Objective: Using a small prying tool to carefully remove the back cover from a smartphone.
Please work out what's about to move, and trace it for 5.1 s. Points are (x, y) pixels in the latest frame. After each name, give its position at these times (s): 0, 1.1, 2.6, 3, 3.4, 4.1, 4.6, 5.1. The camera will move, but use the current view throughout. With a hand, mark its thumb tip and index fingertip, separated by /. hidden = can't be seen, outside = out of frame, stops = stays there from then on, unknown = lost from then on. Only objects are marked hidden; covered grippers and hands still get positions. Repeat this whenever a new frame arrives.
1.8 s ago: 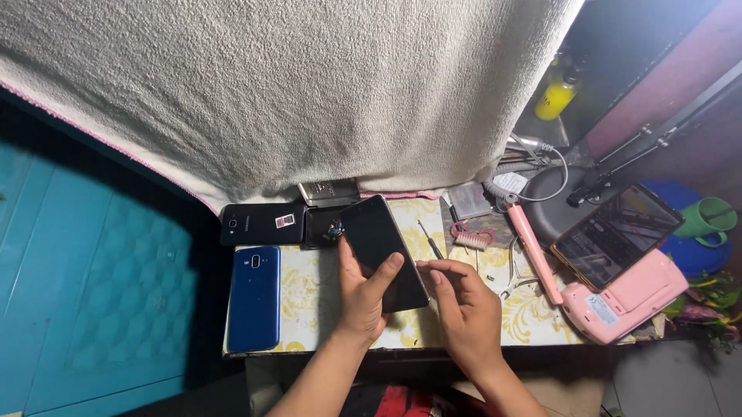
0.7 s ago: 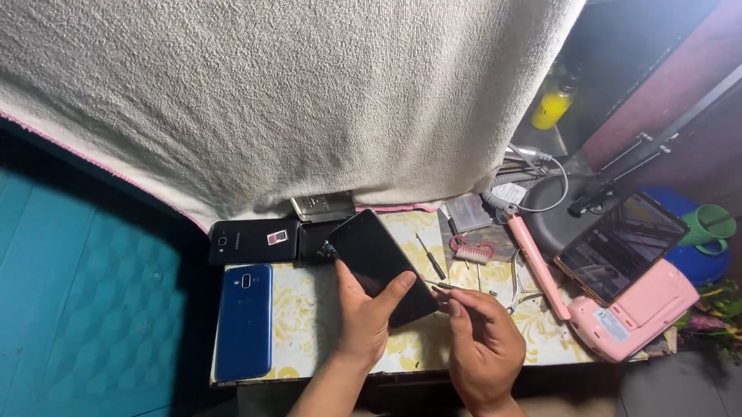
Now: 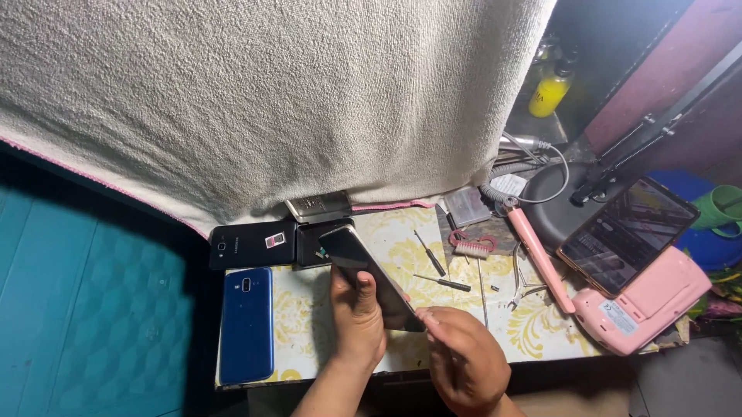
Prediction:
gold smartphone with black screen: (371, 278) (363, 284) (353, 281) (351, 281) (348, 285) (346, 285) (347, 285) (365, 291)
left hand: (366, 275)/(360, 247) (371, 295)/(368, 279) (369, 281)/(372, 287) (368, 282)/(362, 284) (363, 287)/(350, 280) (369, 284)/(352, 281) (373, 283)/(370, 294) (399, 288)/(385, 292)
right hand: (437, 339)/(428, 321) (433, 336)/(420, 323) (417, 325)/(413, 317) (413, 328)/(407, 316) (405, 327)/(401, 316) (419, 325)/(408, 309) (410, 330)/(404, 312) (438, 301)/(429, 295)

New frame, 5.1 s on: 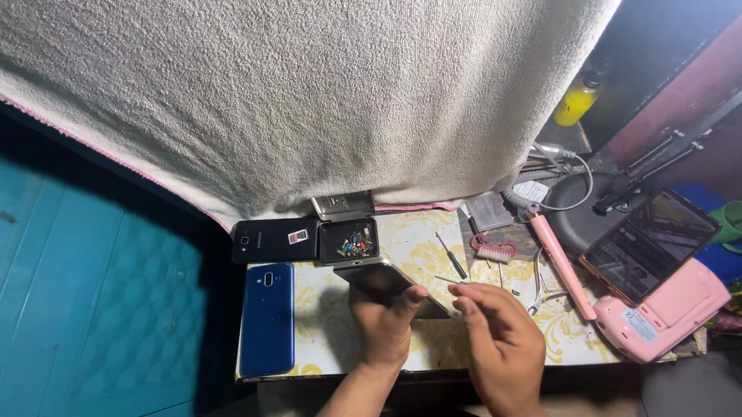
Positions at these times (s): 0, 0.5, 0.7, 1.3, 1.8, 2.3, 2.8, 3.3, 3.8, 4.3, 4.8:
gold smartphone with black screen: (392, 288) (423, 309) (425, 311) (424, 307) (426, 307) (420, 299) (418, 298) (413, 297) (421, 296) (407, 291) (400, 285)
left hand: (427, 286)/(411, 290) (461, 303)/(416, 290) (446, 314)/(409, 295) (443, 292)/(411, 291) (448, 299)/(413, 292) (449, 298)/(404, 290) (448, 298)/(400, 287) (444, 295)/(395, 282) (464, 314)/(422, 289) (413, 287)/(407, 269) (413, 291)/(411, 272)
right hand: (465, 300)/(455, 294) (502, 314)/(499, 314) (486, 323)/(485, 320) (483, 326)/(476, 316) (483, 335)/(472, 315) (465, 333)/(457, 311) (462, 333)/(447, 312) (472, 320)/(451, 300) (499, 317)/(479, 308) (446, 292)/(448, 285) (433, 288)/(433, 280)

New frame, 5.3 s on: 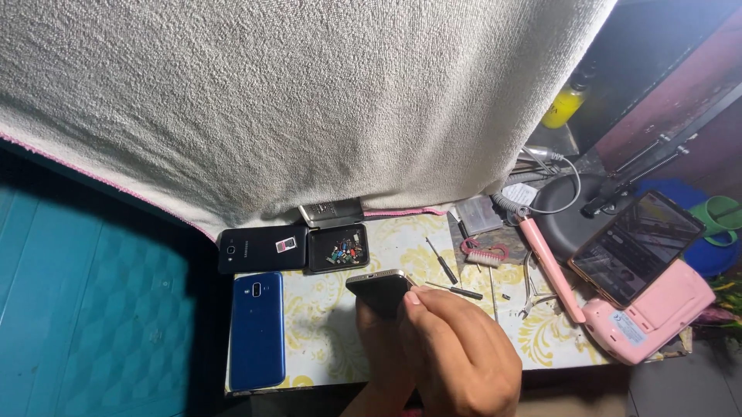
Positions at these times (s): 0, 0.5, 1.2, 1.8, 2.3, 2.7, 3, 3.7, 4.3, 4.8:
gold smartphone with black screen: (385, 297) (387, 299) (384, 298) (412, 293) (414, 287) (409, 285) (400, 285) (393, 286) (406, 287) (402, 285)
left hand: (379, 285)/(406, 291) (420, 301)/(399, 287) (398, 295)/(399, 284) (432, 288)/(394, 238) (405, 272)/(409, 266) (405, 273)/(400, 261) (389, 283)/(380, 274) (377, 284)/(383, 277) (387, 277)/(395, 277) (381, 280)/(389, 270)
right hand: (410, 314)/(409, 306) (426, 317)/(425, 300) (408, 317)/(414, 308) (486, 306)/(485, 293) (460, 296)/(450, 283) (454, 290)/(447, 277) (443, 314)/(433, 288) (424, 314)/(420, 293) (447, 284)/(442, 270) (443, 308)/(431, 285)

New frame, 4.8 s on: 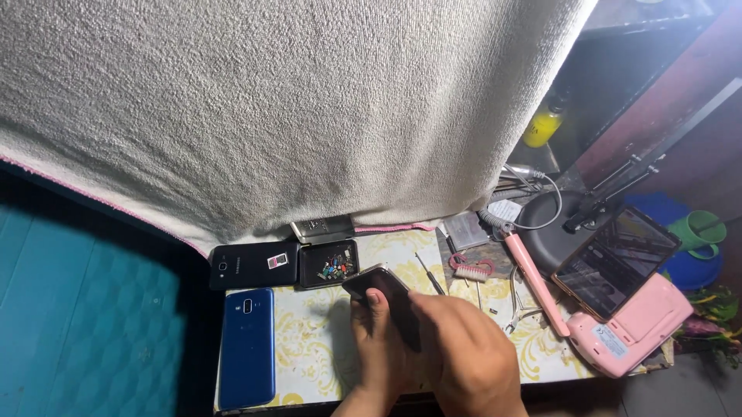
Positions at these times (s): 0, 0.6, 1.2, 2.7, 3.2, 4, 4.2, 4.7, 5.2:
right hand: (428, 324)/(417, 301) (433, 318)/(417, 301) (451, 318)/(439, 307) (433, 345)/(422, 322) (441, 326)/(431, 313) (442, 342)/(433, 326) (432, 348)/(423, 326) stops

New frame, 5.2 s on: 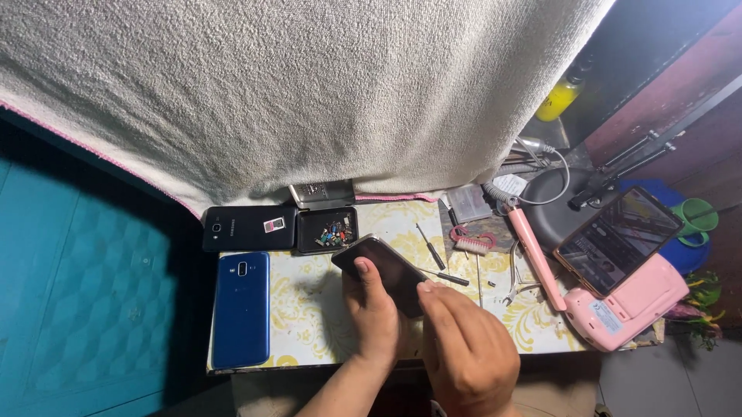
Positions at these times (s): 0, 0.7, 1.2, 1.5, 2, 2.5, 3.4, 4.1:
left hand: (357, 263)/(373, 254) (361, 265)/(369, 255) (361, 264)/(376, 262) (358, 262)/(375, 269) (359, 263)/(376, 267) (357, 265)/(377, 261) stops
right hand: (433, 312)/(422, 291) (439, 317)/(426, 292) (443, 318)/(423, 293) (476, 296)/(465, 285) (454, 311)/(445, 297) (446, 316)/(437, 298) (443, 303)/(435, 294) (443, 316)/(435, 300)

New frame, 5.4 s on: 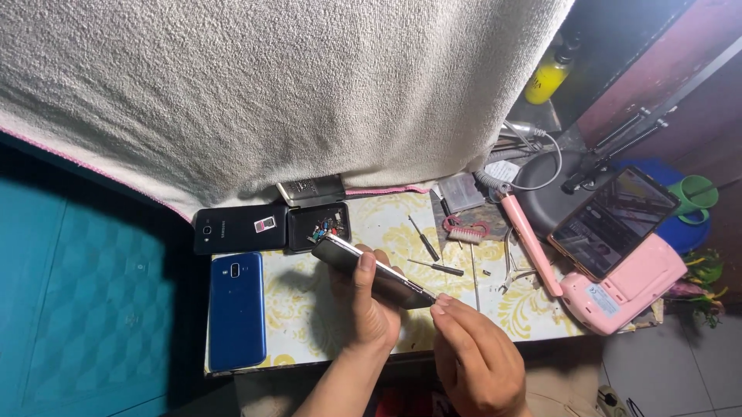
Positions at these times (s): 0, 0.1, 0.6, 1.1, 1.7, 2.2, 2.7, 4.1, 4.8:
gold smartphone with black screen: (373, 273) (372, 273) (370, 275) (364, 276) (443, 300) (408, 271) (408, 270) (403, 258) (406, 263)
thin black prying tool: hidden (461, 336) (455, 324) hidden hidden (524, 324) (473, 290) (469, 284) (478, 301)
left hand: (368, 257)/(361, 259) (366, 258)/(359, 261) (357, 260)/(353, 259) (313, 247)/(368, 245) (427, 273)/(441, 269) (398, 257)/(379, 234) (396, 256)/(389, 228) (390, 246)/(380, 222) (394, 252)/(381, 213)
right hand: (441, 327)/(434, 312) (448, 323)/(438, 304) (449, 319)/(436, 309) (434, 354)/(471, 363) (491, 334)/(497, 331) (519, 317)/(472, 295) (471, 290)/(456, 281) (465, 285)/(448, 279) (470, 301)/(458, 292)

